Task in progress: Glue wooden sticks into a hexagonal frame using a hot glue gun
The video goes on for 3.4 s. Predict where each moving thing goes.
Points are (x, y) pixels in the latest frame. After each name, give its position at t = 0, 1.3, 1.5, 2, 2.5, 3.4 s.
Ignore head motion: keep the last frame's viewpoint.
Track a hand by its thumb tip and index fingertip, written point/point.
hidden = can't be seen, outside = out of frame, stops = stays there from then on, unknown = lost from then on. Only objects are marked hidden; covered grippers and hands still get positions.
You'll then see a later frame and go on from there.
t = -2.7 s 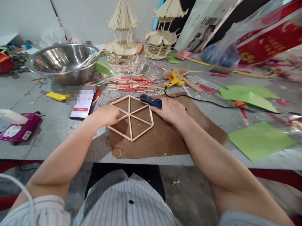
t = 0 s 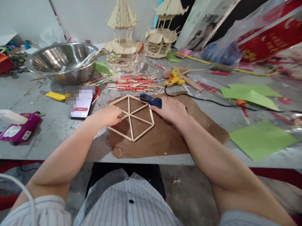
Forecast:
blue-handled cutters: (160, 104) (160, 103) (160, 104) (160, 103) (160, 103) (183, 92)
left hand: (119, 120)/(116, 122) (127, 114)/(120, 119) (127, 115)/(121, 120) (127, 115)/(121, 119) (127, 115)/(122, 119) (120, 118)/(119, 120)
right hand: (150, 106)/(161, 101) (150, 106)/(161, 101) (150, 106)/(161, 101) (150, 106)/(161, 102) (149, 106)/(161, 102) (172, 93)/(184, 93)

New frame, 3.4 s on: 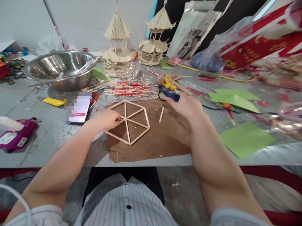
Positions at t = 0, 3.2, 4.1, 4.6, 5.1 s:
blue-handled cutters: (176, 97) (180, 111) stops
yellow hot glue gun: (169, 83) (175, 68) (201, 23) (222, 4) (186, 54)
right hand: (165, 98)/(176, 98) (164, 75)/(165, 71) (179, 41)/(188, 27) (199, 4)/outside unknown

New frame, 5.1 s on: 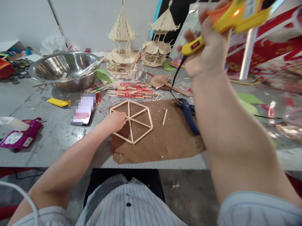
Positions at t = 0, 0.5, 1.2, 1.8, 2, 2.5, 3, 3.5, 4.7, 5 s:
yellow hot glue gun: (190, 62) (155, 107) (130, 122) (129, 122) (129, 122) (131, 121) (134, 120) (137, 119) (143, 116) (144, 116)
short wooden stick: (126, 121) (115, 113) (117, 115) stops
left hand: (124, 122)/(123, 122) (119, 113)/(117, 116) (120, 114)/(119, 116) (121, 114)/(119, 116) (121, 114)/(120, 116) (120, 114)/(119, 116) (120, 114)/(119, 117) stops

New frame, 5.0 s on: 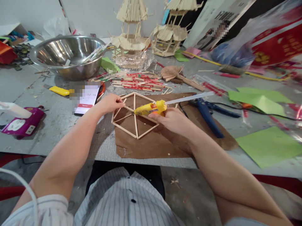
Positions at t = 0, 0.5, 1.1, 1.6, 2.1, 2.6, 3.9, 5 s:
yellow hot glue gun: (151, 109) (152, 109) (165, 96) (165, 97) (161, 102) (156, 112) (157, 111) (178, 72)
short wooden stick: (120, 107) (120, 108) (127, 106) (126, 107) (125, 99) (122, 97) (123, 97) (125, 107)
left hand: (125, 106)/(121, 109) (125, 107)/(122, 109) (131, 105)/(128, 108) (131, 105)/(129, 107) (128, 93)/(125, 97) (123, 88)/(121, 93) (122, 88)/(122, 92) (131, 103)/(129, 106)
right hand: (148, 114)/(152, 119) (148, 115)/(150, 117) (164, 98)/(162, 111) (164, 98)/(163, 111) (158, 110)/(156, 112) (149, 121)/(153, 120) (150, 121)/(152, 119) (173, 74)/(177, 76)

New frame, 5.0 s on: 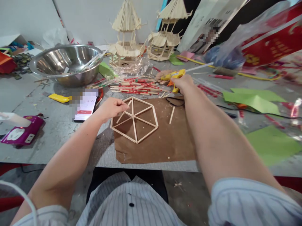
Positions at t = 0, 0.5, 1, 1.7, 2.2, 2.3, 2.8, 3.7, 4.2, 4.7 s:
yellow hot glue gun: (174, 77) (177, 86) stops
short wooden stick: (124, 112) (123, 121) (124, 121) (127, 119) (128, 119) (128, 119) (127, 120) (122, 123) stops
left hand: (129, 108)/(128, 111) (131, 116)/(128, 117) (129, 118)/(127, 119) (126, 119)/(125, 121) (124, 119)/(123, 121) (124, 119)/(124, 121) (124, 119)/(124, 122) (122, 122)/(121, 124) stops
right hand: (169, 78)/(173, 79) (152, 97)/(152, 96) (145, 108)/(144, 109) (140, 118)/(142, 118) (137, 121)/(140, 121) (137, 121)/(140, 121) (137, 121)/(140, 121) (135, 119)/(129, 120) stops

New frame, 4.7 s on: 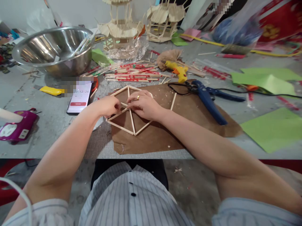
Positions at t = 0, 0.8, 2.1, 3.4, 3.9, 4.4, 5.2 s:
hexagonal wooden stick frame: (129, 107) (129, 106) (130, 107) (130, 107) (130, 106) (138, 88) (154, 75)
short wooden stick: (118, 114) (118, 114) (119, 114) (119, 113) (123, 110) (127, 101) hidden
left hand: (119, 114)/(119, 116) (121, 112)/(122, 113) (123, 110)/(125, 112) (121, 108)/(120, 110) (122, 108)/(121, 111) (109, 70)/(110, 73) (131, 95)/(130, 95)
right hand: (132, 108)/(126, 111) (132, 108)/(126, 111) (132, 108)/(133, 110) (133, 108)/(133, 110) (133, 107)/(133, 109) (143, 92)/(139, 94) (142, 91)/(142, 83)

